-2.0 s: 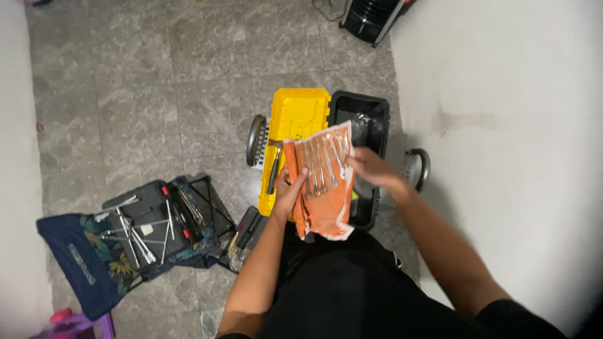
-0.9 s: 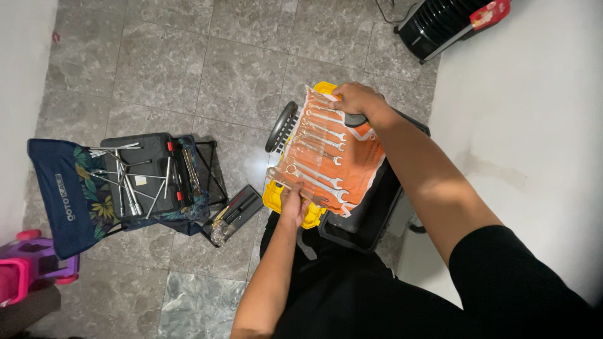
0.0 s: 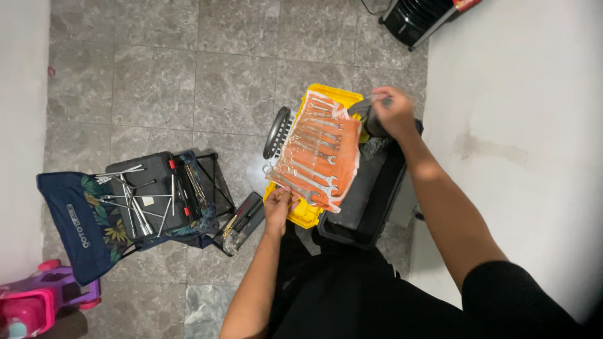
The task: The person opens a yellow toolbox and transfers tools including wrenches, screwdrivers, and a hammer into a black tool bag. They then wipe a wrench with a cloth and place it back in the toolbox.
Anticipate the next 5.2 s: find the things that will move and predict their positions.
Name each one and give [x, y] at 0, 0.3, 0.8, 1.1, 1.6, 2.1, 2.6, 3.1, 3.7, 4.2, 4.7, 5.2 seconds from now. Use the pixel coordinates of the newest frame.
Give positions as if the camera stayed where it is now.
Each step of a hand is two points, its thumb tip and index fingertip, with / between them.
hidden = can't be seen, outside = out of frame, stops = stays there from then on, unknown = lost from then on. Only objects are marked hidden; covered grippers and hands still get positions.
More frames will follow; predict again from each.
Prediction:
orange wrench roll pouch: [316, 151] [317, 152] [330, 163] [330, 163] [330, 163] [330, 163] [330, 163] [337, 154] [334, 155] [333, 157] [320, 195] [320, 195]
gray and lime cloth: [371, 117] [418, 153] [376, 219] [396, 241] [389, 235] [400, 243] [317, 241] [283, 217] [286, 207] [286, 207] [280, 205] [376, 223]
large silver combination wrench: [301, 187] [301, 187] [301, 187] [301, 187] [301, 187] [301, 187] [301, 187] [301, 187] [320, 197] [338, 204] [370, 198] [321, 197]
left hand: [288, 189]/[287, 189] [286, 191]/[288, 189] [282, 193]/[275, 198] [280, 200]/[271, 196] [277, 205]/[271, 190] [274, 198]/[256, 188] [308, 210]/[318, 211] [291, 179]/[283, 183] [287, 180]/[280, 182] [285, 180]/[278, 182] [266, 178]/[246, 174] [328, 199]/[340, 213]
right hand: [376, 100]/[376, 91] [423, 130]/[425, 129] [378, 192]/[392, 188] [395, 207]/[408, 211] [388, 203]/[397, 209] [402, 211]/[408, 215] [321, 210]/[320, 207] [325, 211]/[332, 190] [342, 201]/[346, 197] [370, 204]/[370, 202] [405, 204]/[401, 204] [368, 229]/[363, 222]

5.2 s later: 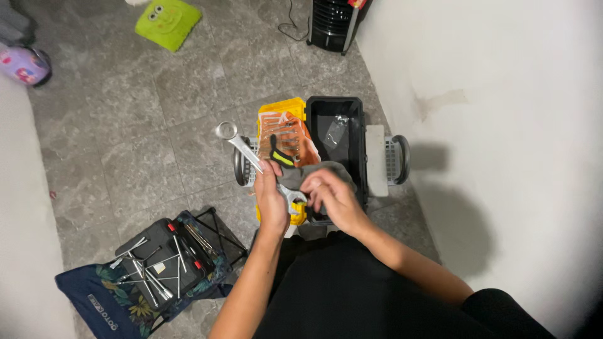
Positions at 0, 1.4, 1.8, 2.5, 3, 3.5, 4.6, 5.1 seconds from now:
gray and lime cloth: [311, 174] [312, 195] [259, 178] [284, 241] [368, 221] [326, 212] [239, 252] [290, 204]
large silver combination wrench: [258, 164] [332, 259] [241, 285] [251, 310] [361, 290] [352, 270] [270, 286] [319, 300]
left hand: [261, 161]/[279, 173] [283, 233]/[332, 230] [226, 261]/[279, 256] [273, 269]/[282, 289] [347, 251]/[350, 249] [338, 251]/[339, 240] [278, 249]/[269, 226] [309, 219]/[323, 218]
right hand: [309, 183]/[306, 180] [330, 200]/[325, 198] [273, 172]/[272, 166] [283, 243]/[280, 223] [355, 218]/[355, 200] [345, 223]/[329, 210] [274, 257]/[249, 230] [315, 221]/[299, 202]

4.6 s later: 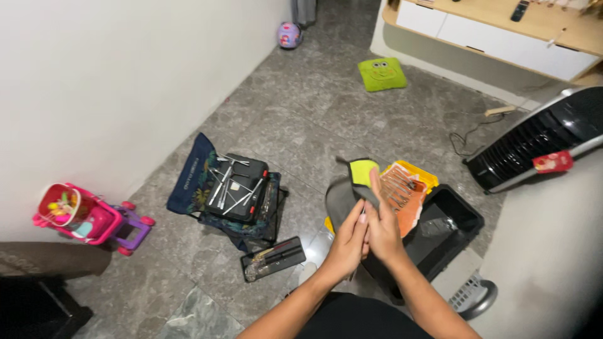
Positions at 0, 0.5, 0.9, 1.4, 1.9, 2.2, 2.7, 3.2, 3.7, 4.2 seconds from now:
gray and lime cloth: [351, 191] [396, 202] [444, 232] [442, 212] [469, 225] [452, 233] [445, 239] [443, 229] [427, 242] [436, 241]
large silver combination wrench: [363, 218] [387, 252] [427, 228] [409, 243] [421, 246] [431, 251] [430, 248] [420, 232] [429, 241] [470, 223]
left hand: [360, 219]/[364, 205] [400, 220]/[407, 230] [426, 230]/[435, 236] [416, 238]/[421, 231] [425, 245]/[435, 245] [435, 251]/[437, 261] [427, 255]/[418, 269] [421, 240]/[414, 259] [427, 249]/[421, 264] [420, 236]/[417, 247]
right hand: [365, 215]/[371, 185] [403, 226]/[400, 207] [458, 219]/[453, 211] [433, 230]/[435, 211] [469, 232]/[475, 213] [469, 233]/[457, 218] [474, 244]/[455, 233] [464, 244]/[444, 236] [439, 241]/[437, 233] [455, 238]/[456, 227]

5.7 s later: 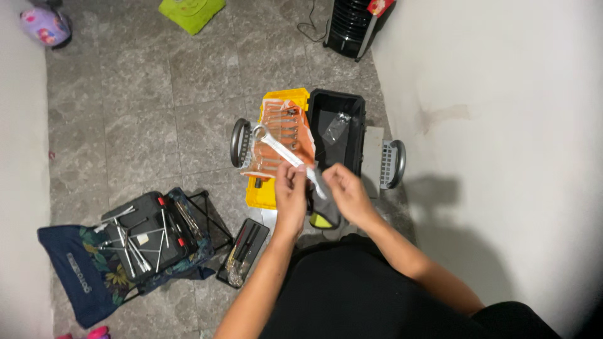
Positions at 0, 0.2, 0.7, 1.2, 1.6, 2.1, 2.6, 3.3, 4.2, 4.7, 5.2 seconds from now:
gray and lime cloth: [323, 202] [321, 204] [322, 194] [316, 191] [319, 198] [312, 191] [329, 170] [332, 153] [337, 178] [347, 170] [349, 167]
large silver combination wrench: [290, 159] [283, 157] [281, 156] [277, 156] [279, 157] [293, 167] [309, 180] [318, 173] [319, 174] [315, 176] [325, 190]
left hand: [301, 166]/[302, 158] [292, 163]/[293, 156] [283, 161]/[285, 146] [277, 154]/[295, 139] [282, 159]/[299, 147] [286, 161]/[311, 154] [282, 170]/[314, 162] [318, 176]/[327, 172] [313, 179]/[325, 184] [312, 182]/[316, 182] [324, 195]/[321, 190]
right hand: [321, 174]/[323, 180] [321, 184]/[324, 185] [308, 199]/[317, 192] [310, 189]/[313, 180] [309, 200]/[313, 186] [309, 208]/[297, 196] [321, 169]/[314, 166] [337, 132]/[334, 121] [354, 139]/[340, 141] [343, 148]/[343, 152] [348, 134]/[354, 147]

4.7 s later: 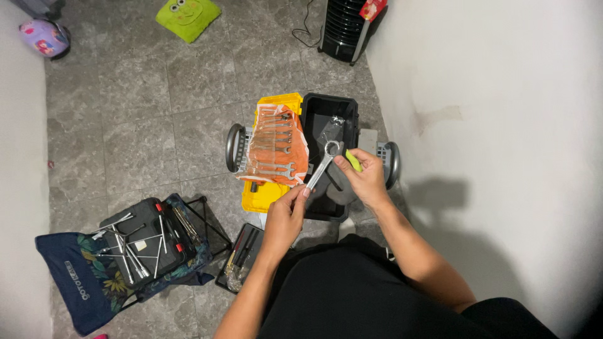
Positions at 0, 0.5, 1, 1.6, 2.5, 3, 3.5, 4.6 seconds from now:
gray and lime cloth: [343, 179] [345, 175] [335, 182] [322, 170] [334, 182] [315, 175] [312, 180] [322, 193]
large silver combination wrench: [310, 186] [321, 200] [315, 198] [314, 198] [319, 187] [316, 178] [326, 153] [298, 177]
left hand: [307, 192]/[312, 192] [319, 205]/[317, 200] [312, 203]/[315, 207] [311, 204]/[313, 197] [317, 198]/[320, 199] [313, 194]/[319, 205] [318, 197]/[321, 203] [264, 164]/[311, 159]
right hand: [338, 158]/[339, 161] [343, 144]/[350, 156] [326, 167]/[323, 158] [324, 174]/[315, 158] [346, 159]/[330, 160] [325, 173]/[315, 175] [317, 174]/[312, 174] [310, 217]/[304, 197]

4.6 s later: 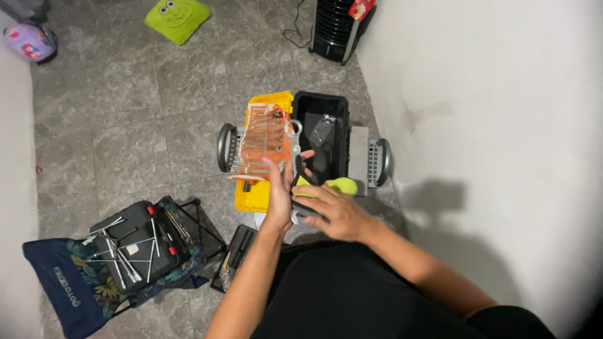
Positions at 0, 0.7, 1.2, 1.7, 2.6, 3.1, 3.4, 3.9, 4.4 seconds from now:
gray and lime cloth: [320, 186] [324, 162] [329, 163] [343, 175] [349, 176] [340, 177] [344, 173] [338, 174] [319, 159]
large silver combination wrench: [296, 171] [305, 190] [319, 190] [321, 187] [324, 191] [318, 183] [319, 184] [313, 190] [318, 182]
left hand: [262, 158]/[309, 154] [316, 189]/[319, 174] [325, 196]/[329, 196] [323, 196]/[318, 204] [324, 199]/[322, 209] [317, 192]/[322, 205] [316, 192]/[322, 206] [315, 198]/[311, 203] [317, 193]/[322, 206]
right hand: [308, 211]/[302, 191] [318, 169]/[303, 152] [332, 134]/[332, 138] [348, 130]/[342, 142] [364, 137]/[356, 157] [348, 149]/[340, 144] [350, 148]/[340, 145] [337, 147]/[336, 144] [334, 141]/[330, 126]

